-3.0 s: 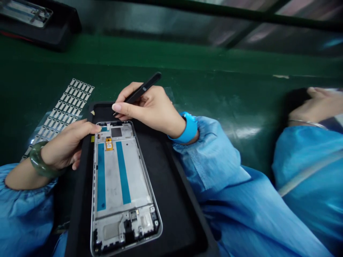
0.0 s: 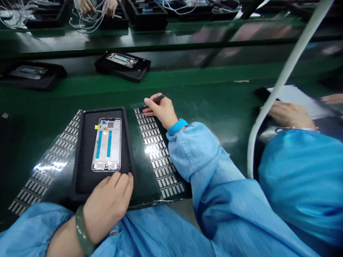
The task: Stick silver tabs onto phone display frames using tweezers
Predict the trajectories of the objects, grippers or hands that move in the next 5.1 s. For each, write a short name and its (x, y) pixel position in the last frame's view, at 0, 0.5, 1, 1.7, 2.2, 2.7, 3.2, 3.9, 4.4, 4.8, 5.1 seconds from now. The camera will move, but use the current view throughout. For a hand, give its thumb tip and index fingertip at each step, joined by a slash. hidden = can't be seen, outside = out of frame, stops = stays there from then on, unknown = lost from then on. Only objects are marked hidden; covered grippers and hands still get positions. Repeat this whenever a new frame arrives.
black tweezers: (154, 101) (156, 99) (155, 101) (155, 101) (161, 99) (136, 108) (130, 113) (128, 116) stops
black tray with phone frame: (105, 150) (121, 159) stops
small silver tab: hidden hidden hidden hidden (141, 109) (115, 126) (113, 127) stops
left hand: (124, 187)/(132, 174) (153, 157)/(153, 139) (147, 138)/(147, 128) (147, 137)/(148, 129) (146, 129)/(145, 124) (117, 132)/(114, 144) (111, 146)/(110, 139) (110, 147)/(110, 139) (110, 147)/(109, 139) (110, 147)/(115, 138) (110, 146)/(115, 136)
right hand: (145, 99)/(150, 101) (144, 100)/(149, 103) (142, 101)/(147, 104) (145, 100)/(148, 102) (150, 93)/(152, 98) (120, 110)/(123, 111) (116, 114)/(120, 115) (114, 120)/(117, 121) (113, 123)/(117, 121) (114, 123)/(116, 121) (115, 119)/(118, 118)

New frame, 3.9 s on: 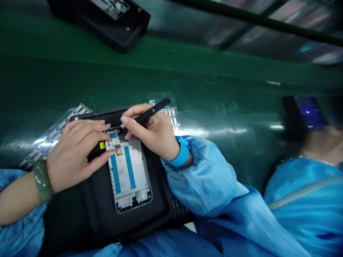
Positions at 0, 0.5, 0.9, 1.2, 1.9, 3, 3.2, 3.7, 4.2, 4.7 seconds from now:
black tweezers: (145, 115) (144, 115) (144, 116) (148, 115) (150, 108) (140, 121) (141, 122) (135, 126) (139, 118) (139, 120)
left hand: (110, 152)/(109, 139) (110, 151)/(109, 139) (109, 151)/(116, 138) (110, 150)/(117, 136) (113, 150)/(118, 133) stops
right hand: (122, 118)/(124, 118) (120, 123)/(123, 117) (120, 123)/(122, 118) (123, 117)/(126, 114) (124, 111)/(126, 104) (120, 121)/(119, 119) (120, 121)/(119, 119) (117, 124)/(114, 123) (116, 121)/(118, 119) (117, 123)/(117, 122)

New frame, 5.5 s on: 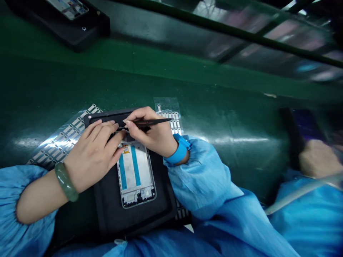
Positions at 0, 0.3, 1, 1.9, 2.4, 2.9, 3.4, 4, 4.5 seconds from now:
black tweezers: (146, 124) (140, 136) (154, 117) (151, 121) (146, 123) (143, 115) (142, 124) (148, 117) (167, 104)
right hand: (126, 124)/(126, 123) (124, 129)/(121, 128) (130, 120)/(133, 117) (129, 123)/(130, 121) (126, 123)/(126, 122) (127, 117)/(126, 115) (127, 122)/(124, 122) (129, 121)/(130, 119) (141, 107)/(140, 110)

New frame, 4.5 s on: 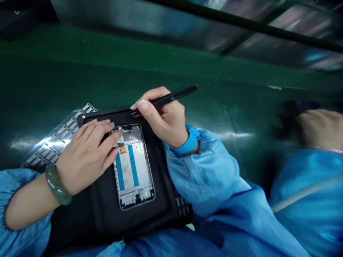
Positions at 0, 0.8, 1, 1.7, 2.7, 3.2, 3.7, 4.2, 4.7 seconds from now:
black tweezers: (164, 100) (143, 119) (134, 130) (141, 107) (207, 60) (206, 73) (209, 95) (189, 89) (189, 89)
black tray with phone frame: (132, 173) (132, 173) (132, 173) (131, 172) (172, 34) (166, 27) stops
black tray with phone frame: hidden hidden hidden hidden hidden outside (38, 133) (120, 166) (132, 166)
right hand: (135, 104)/(135, 107) (125, 120)/(123, 119) (122, 124)/(116, 125) (133, 110)/(133, 103) (199, 64)/(198, 62) (197, 77)/(196, 75) (220, 80)/(192, 93) (176, 83)/(179, 88) (174, 87)/(177, 90)

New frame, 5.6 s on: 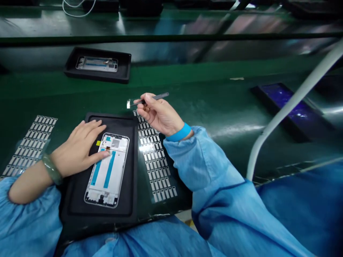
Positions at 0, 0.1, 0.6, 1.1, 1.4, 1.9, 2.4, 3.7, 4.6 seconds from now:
black tweezers: (151, 99) (144, 103) (115, 131) (124, 125) (121, 129) (120, 132) (121, 132) (113, 116) (117, 123)
small silver tab: (129, 104) (117, 108) (89, 144) (99, 136) (97, 140) stops
left hand: (109, 151)/(108, 127) (100, 151)/(99, 129) (92, 153)/(94, 150) (97, 156)/(98, 147) (96, 159)/(97, 151) (95, 159)/(96, 151) (95, 159)/(96, 152) (97, 158)/(101, 150) (98, 160)/(103, 149)
right hand: (143, 93)/(142, 97) (134, 101)/(134, 102) (97, 140)/(106, 134) (106, 130)/(114, 128) (102, 137)/(111, 134) (101, 141)/(107, 137) (102, 141)/(108, 137) (96, 118)/(103, 117) (101, 134)/(102, 124)

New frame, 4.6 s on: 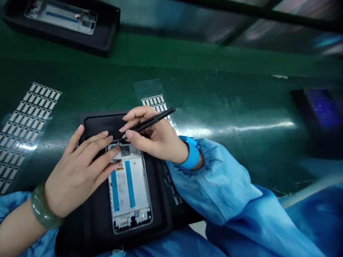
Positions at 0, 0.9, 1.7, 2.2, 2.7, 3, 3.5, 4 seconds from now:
black tweezers: (149, 123) (150, 123) (146, 127) (145, 134) (153, 142) (148, 134) (144, 142) (149, 135)
right hand: (124, 135)/(124, 120) (125, 136)/(124, 121) (124, 136)/(125, 128) (123, 140)/(122, 136) (128, 147)/(128, 140) (126, 142)/(124, 132) (123, 144)/(120, 140) (127, 140)/(128, 135)

